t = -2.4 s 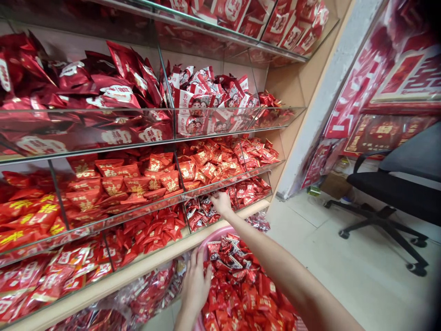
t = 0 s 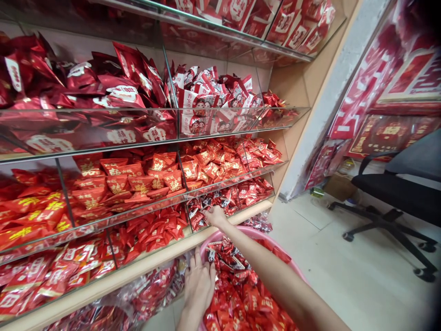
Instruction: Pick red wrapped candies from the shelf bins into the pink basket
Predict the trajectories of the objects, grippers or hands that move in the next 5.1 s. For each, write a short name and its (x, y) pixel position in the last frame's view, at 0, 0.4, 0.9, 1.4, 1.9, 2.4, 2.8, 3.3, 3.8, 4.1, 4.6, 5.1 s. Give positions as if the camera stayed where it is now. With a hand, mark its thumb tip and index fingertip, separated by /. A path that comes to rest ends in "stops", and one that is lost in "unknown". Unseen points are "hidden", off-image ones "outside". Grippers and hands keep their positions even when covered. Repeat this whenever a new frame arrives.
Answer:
dark red wrapped candy: (205, 213) (206, 214) (212, 216) (233, 229) (232, 238) (226, 244) (226, 247) hidden hidden hidden hidden hidden
red wrapped candy: hidden hidden hidden hidden hidden hidden hidden (230, 195) (229, 194) (232, 198) (236, 242) (235, 242)
left hand: (213, 264)/(211, 267) (213, 264)/(210, 267) (212, 263)/(211, 269) (213, 263)/(210, 270) (212, 264)/(210, 269) (213, 264)/(210, 267) (211, 266)/(210, 269) (211, 266)/(210, 271) (211, 267)/(211, 271) (211, 267)/(210, 269) (220, 267)/(210, 267) (218, 273)/(208, 265)
right hand: (203, 211)/(207, 219) (206, 213)/(208, 217) (219, 210)/(221, 215) (239, 221)/(241, 227) (236, 232)/(237, 235) (233, 240)/(237, 241) (232, 231)/(242, 237) (229, 199)/(230, 206) (230, 196)/(228, 200) (233, 200)/(232, 202) (245, 250)/(249, 256) (245, 270)/(247, 275)

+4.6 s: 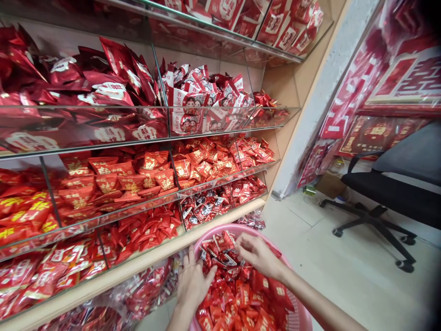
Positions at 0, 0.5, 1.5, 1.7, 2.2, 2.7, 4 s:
red and white wrapped candy: hidden hidden hidden hidden (205, 209) (207, 207) (230, 238)
right hand: (237, 247)/(240, 252) (236, 267)/(238, 272) (227, 247)/(235, 254) (219, 221)/(219, 223) (201, 214)/(207, 207) (206, 209)/(208, 204) (240, 233)/(240, 236)

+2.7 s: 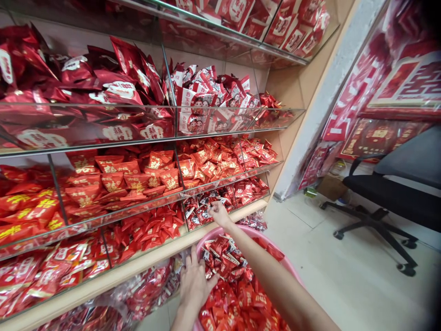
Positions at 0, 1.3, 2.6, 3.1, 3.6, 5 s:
red and white wrapped candy: (209, 207) (235, 238) (231, 242) (231, 242) hidden hidden
right hand: (208, 209)/(210, 204) (245, 234)/(245, 236) (231, 267)/(235, 274) (230, 266)/(233, 272) (227, 213)/(227, 216) (239, 223)/(244, 225)

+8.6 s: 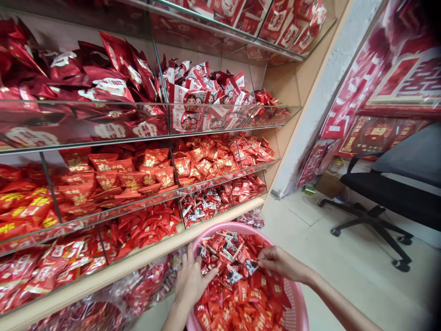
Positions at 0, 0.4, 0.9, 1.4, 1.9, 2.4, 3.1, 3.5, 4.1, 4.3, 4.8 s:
red and white wrapped candy: hidden hidden hidden hidden hidden (215, 204) (215, 204) (218, 230) (215, 253) stops
left hand: (215, 265)/(202, 261) (216, 265)/(202, 261) (216, 266)/(201, 261) (215, 265)/(201, 260) (215, 265)/(201, 261) (214, 265)/(201, 260) (214, 265)/(201, 260) (210, 266)/(201, 260) (205, 270)/(200, 260) (211, 274)/(200, 259) (217, 272)/(200, 257)
right hand: (258, 262)/(265, 269) (259, 259)/(262, 270) (256, 260)/(255, 264) (253, 257)/(249, 252) (223, 211)/(221, 214) (217, 213)/(214, 211) (215, 204)/(215, 207) (222, 228)/(224, 232) (219, 252)/(222, 257) (219, 249)/(218, 253) (215, 242)/(220, 248)

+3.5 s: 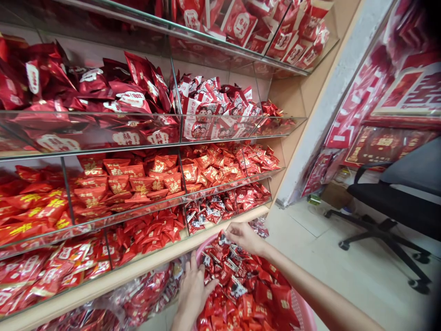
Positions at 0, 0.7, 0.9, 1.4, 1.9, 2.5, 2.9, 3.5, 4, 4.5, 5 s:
red and white wrapped candy: (223, 238) (219, 262) (219, 264) (219, 264) hidden hidden hidden hidden hidden hidden hidden
red and white wrapped candy: hidden hidden hidden hidden (199, 224) (199, 223) (215, 224) (225, 245) (221, 262) stops
left hand: (215, 276)/(205, 269) (208, 280)/(204, 269) (215, 285)/(204, 267) (221, 282)/(204, 266) (220, 288)/(201, 258) stops
right hand: (227, 236)/(229, 240) (224, 261)/(226, 266) (223, 258)/(223, 262) (219, 250)/(224, 257) (198, 221)/(202, 229) (198, 220)/(202, 225) (217, 221)/(224, 226) (227, 243)/(236, 249) (224, 259)/(231, 265) (220, 209)/(222, 213) (216, 202)/(215, 203)

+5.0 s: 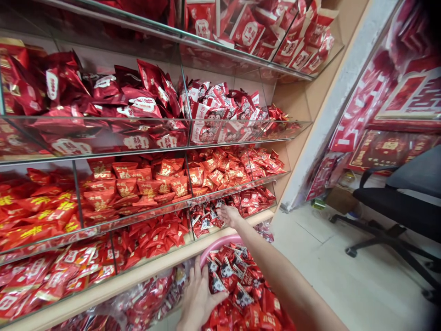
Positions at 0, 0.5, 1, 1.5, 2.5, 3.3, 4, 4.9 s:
pink plastic basket: (254, 295) (257, 296) (259, 297) (258, 297) (259, 299) (261, 298) (260, 300) (262, 302)
red and white wrapped candy: (219, 211) (223, 212) (242, 240) (250, 254) (248, 256) stops
red wrapped candy: hidden hidden hidden hidden hidden (234, 210) (234, 211) (248, 248)
left hand: (224, 293)/(207, 265) (224, 291)/(207, 265) (225, 291)/(207, 264) (225, 289)/(206, 264) (226, 292)/(206, 264) (228, 300)/(205, 250) stops
right hand: (221, 205)/(220, 207) (225, 207)/(223, 210) (249, 240)/(252, 249) (257, 251)/(265, 259) (253, 255)/(259, 257) (234, 206)/(237, 215) (233, 204)/(234, 209) (252, 247)/(256, 261)

